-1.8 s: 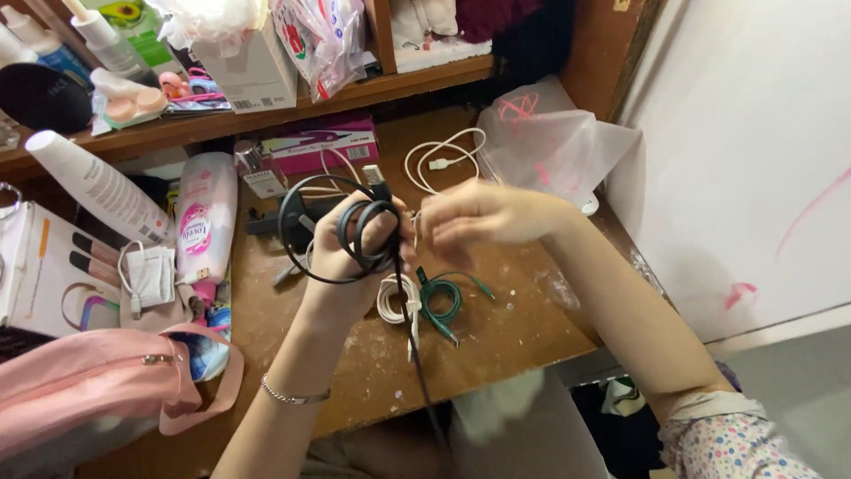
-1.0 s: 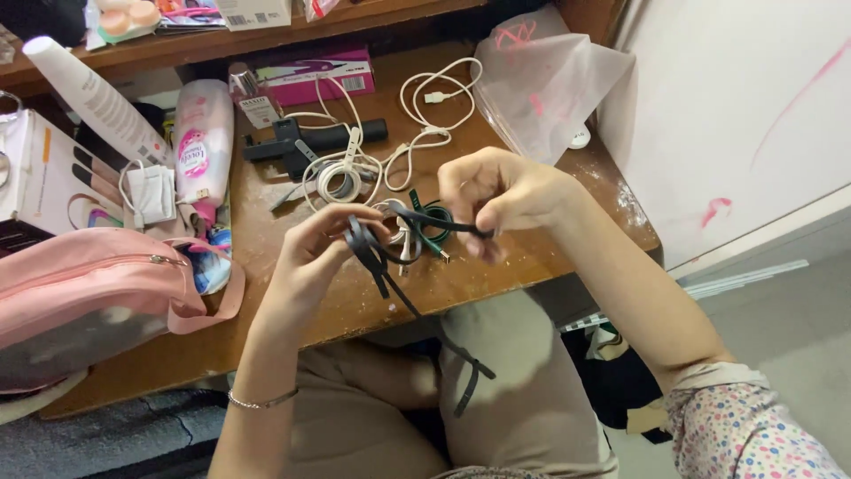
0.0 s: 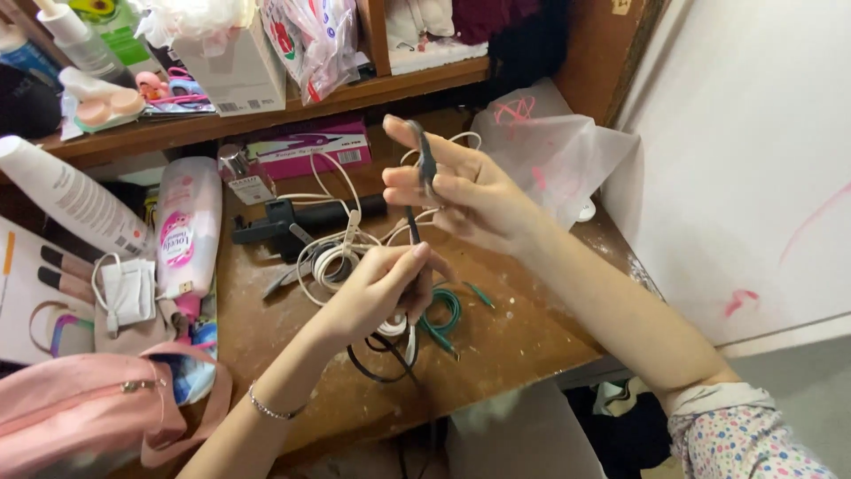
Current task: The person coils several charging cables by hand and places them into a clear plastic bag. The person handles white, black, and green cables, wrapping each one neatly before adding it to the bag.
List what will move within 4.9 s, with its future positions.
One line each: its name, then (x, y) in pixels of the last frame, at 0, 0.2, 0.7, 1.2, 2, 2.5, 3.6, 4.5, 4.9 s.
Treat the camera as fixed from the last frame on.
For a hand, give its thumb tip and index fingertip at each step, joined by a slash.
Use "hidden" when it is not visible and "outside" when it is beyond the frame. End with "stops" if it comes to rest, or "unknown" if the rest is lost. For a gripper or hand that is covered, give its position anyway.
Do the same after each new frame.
black charging cable: (414, 233) (412, 231) (412, 250) (382, 288) (406, 241) (352, 243) (403, 225) (394, 258) (434, 243)
left hand: (422, 245)/(454, 284) (427, 250)/(428, 310) (412, 277)/(400, 303) (388, 257)/(371, 271) (405, 280)/(431, 304) (319, 242)/(342, 290) (399, 248)/(427, 230) (369, 229)/(412, 270) (303, 215)/(359, 256)
right hand: (430, 181)/(395, 130) (412, 188)/(391, 128) (408, 211)/(386, 216) (417, 283)/(397, 305) (403, 223)/(374, 188) (395, 247)/(385, 257) (405, 212)/(381, 183) (398, 249)/(414, 257) (458, 218)/(475, 241)

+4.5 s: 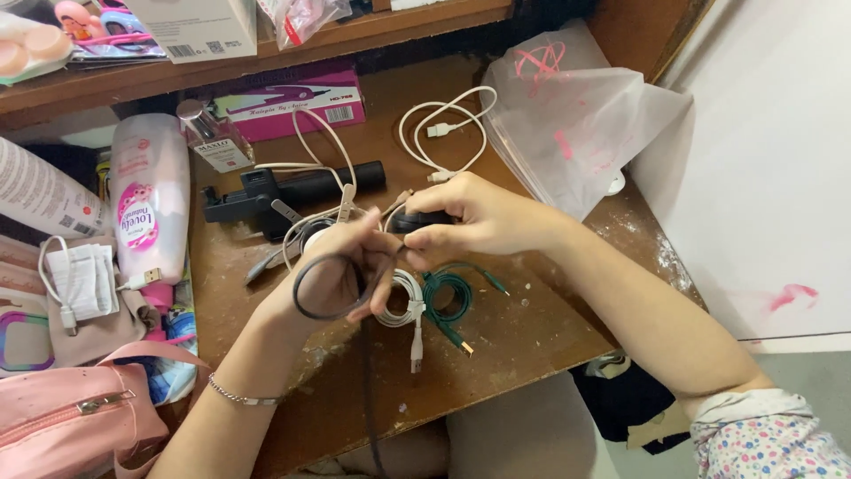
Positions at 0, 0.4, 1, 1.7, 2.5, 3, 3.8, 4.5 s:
black charging cable: (396, 246) (444, 229) (497, 127) (391, 185) (436, 205) (432, 158) (385, 192) (403, 242)
left hand: (365, 208)/(416, 257) (283, 194)/(354, 242) (401, 235)/(423, 303) (369, 268)/(435, 291) (375, 237)/(393, 283) (394, 230)/(440, 268) (363, 257)/(418, 292) (293, 212)/(321, 251)
right hand: (403, 239)/(420, 247) (477, 202)/(494, 228) (564, 101)/(514, 73) (396, 217)/(377, 201) (483, 205)/(434, 218) (457, 174)/(402, 123) (399, 222)/(394, 204) (412, 234)/(413, 265)

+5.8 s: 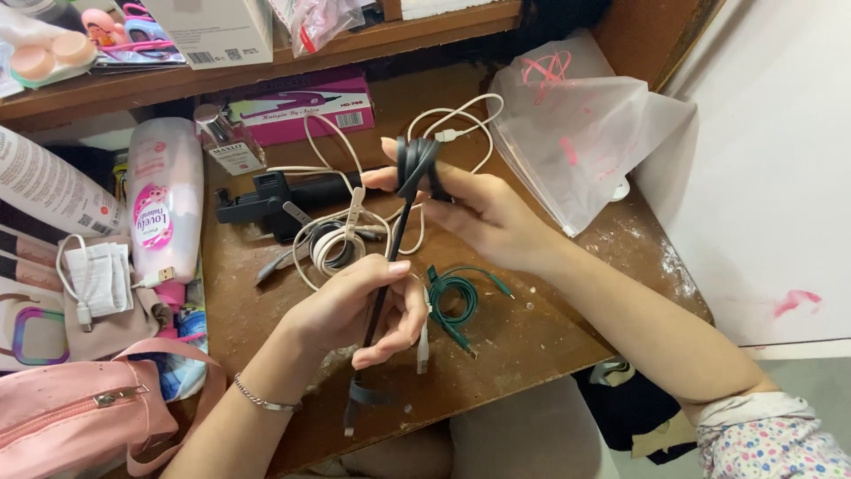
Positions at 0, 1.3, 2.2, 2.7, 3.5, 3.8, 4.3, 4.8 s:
black charging cable: (418, 170) (386, 227) (385, 216) (370, 208) (400, 227) (408, 232) stops
left hand: (412, 268)/(400, 342) (340, 208)/(368, 288) (386, 218)/(415, 205) (359, 215)/(392, 178) (390, 226)/(391, 163) (397, 223)/(394, 160) (392, 229)/(381, 166) (384, 223)/(364, 160)
right hand: (424, 204)/(390, 146) (393, 263)/(390, 248) (385, 263)/(397, 256) (378, 282)/(370, 244) (417, 186)/(413, 199) (429, 186)/(414, 209) (428, 176)/(414, 170) (414, 187)/(406, 179)

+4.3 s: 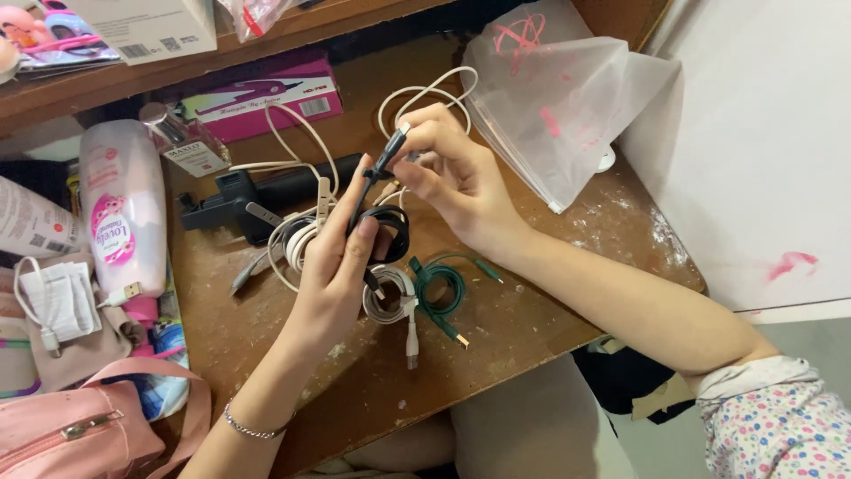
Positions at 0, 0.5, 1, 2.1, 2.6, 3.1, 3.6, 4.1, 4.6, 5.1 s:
black charging cable: (383, 232) (383, 229) (362, 212) (371, 226) (374, 231) (358, 230) (364, 237) (370, 254) (365, 239) (370, 221)
left hand: (365, 224)/(347, 156) (356, 218)/(328, 150) (344, 211)/(312, 148) (345, 210)/(369, 185) (346, 214)/(369, 188) (385, 219)/(376, 206) (393, 233)/(386, 220) (402, 257)/(389, 250) (388, 242)/(371, 224) (324, 206)/(337, 195)
right hand: (395, 164)/(381, 158) (382, 176)/(374, 168) (380, 227)/(366, 189) (373, 243)/(361, 134) (374, 216)/(365, 187) (381, 189)/(374, 186) (374, 195)/(372, 192) (377, 224)/(376, 214) (372, 212)/(378, 208) (365, 216)/(347, 184)

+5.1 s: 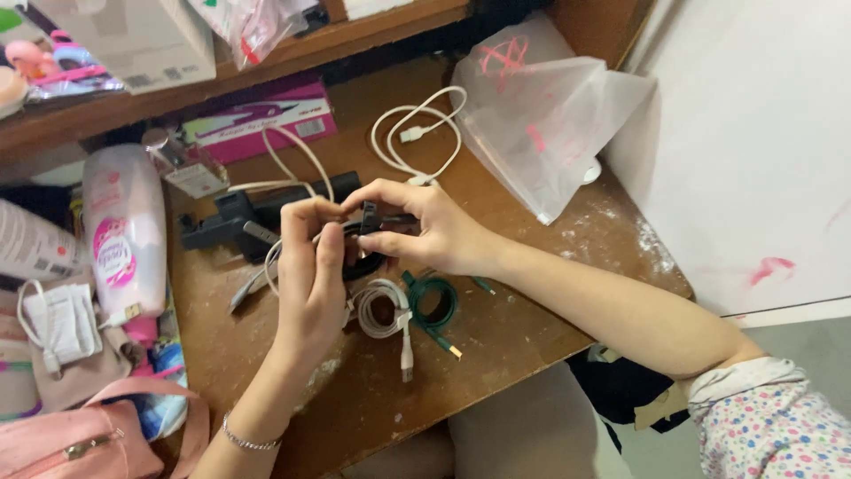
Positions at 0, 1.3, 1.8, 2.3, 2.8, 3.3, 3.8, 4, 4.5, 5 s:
black charging cable: (364, 239) (638, 166) (646, 192) (681, 250) (499, 293) (434, 284) (452, 124) (450, 126) (460, 123) (494, 107)
clear plastic zip bag: (548, 117) (548, 117) (587, 50) (581, 53) (299, 356) (286, 320) (307, 110) (309, 101) (313, 113) (335, 133)
left hand: (319, 226)/(332, 216) (535, 167)/(517, 145) (541, 114)/(537, 120) (474, 39)/outside (164, 360)/(200, 257) (170, 244)/(233, 222) (177, 210)/(196, 204) (253, 193)/(223, 210) (240, 200)/(216, 199) (230, 214)/(203, 169)
right hand: (359, 235)/(341, 205) (658, 148)/(648, 125) (665, 177)/(657, 152) (709, 236)/(697, 192) (523, 278)/(494, 236) (447, 265)/(423, 241) (464, 115)/(455, 83) (461, 117)/(452, 86) (476, 115)/(468, 84) (509, 94)/(501, 78)

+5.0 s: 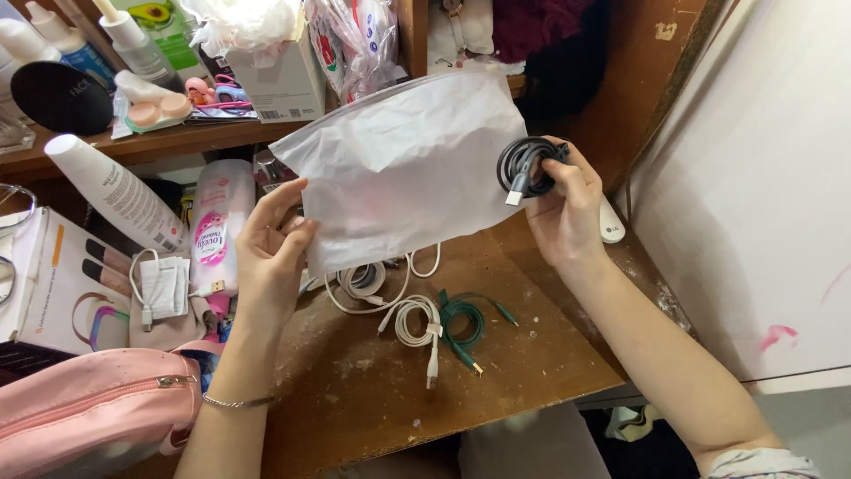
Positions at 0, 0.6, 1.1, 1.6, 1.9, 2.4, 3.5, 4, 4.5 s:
black charging cable: (529, 166) (536, 168) (524, 178) (533, 184) (534, 206) (515, 220) (313, 429) (285, 367) (280, 343)
clear plastic zip bag: (402, 170) (405, 171) (393, 182) (389, 201) (407, 295) (395, 427) outside outside outside
left hand: (309, 221)/(297, 184) (319, 253)/(295, 169) (306, 214)/(289, 176) (292, 225)/(225, 153) (282, 232)/(334, 207) (343, 297)/(326, 211) (356, 440)/(277, 420) (329, 421)/(297, 405) (315, 423)/(277, 346)
right hand: (543, 158)/(538, 145) (552, 160)/(543, 147) (539, 168)/(528, 155) (545, 172)/(530, 163) (540, 193)/(523, 191) (530, 212)/(512, 205) (344, 415)/(310, 435) (314, 400)/(294, 379) (316, 370)/(333, 364)

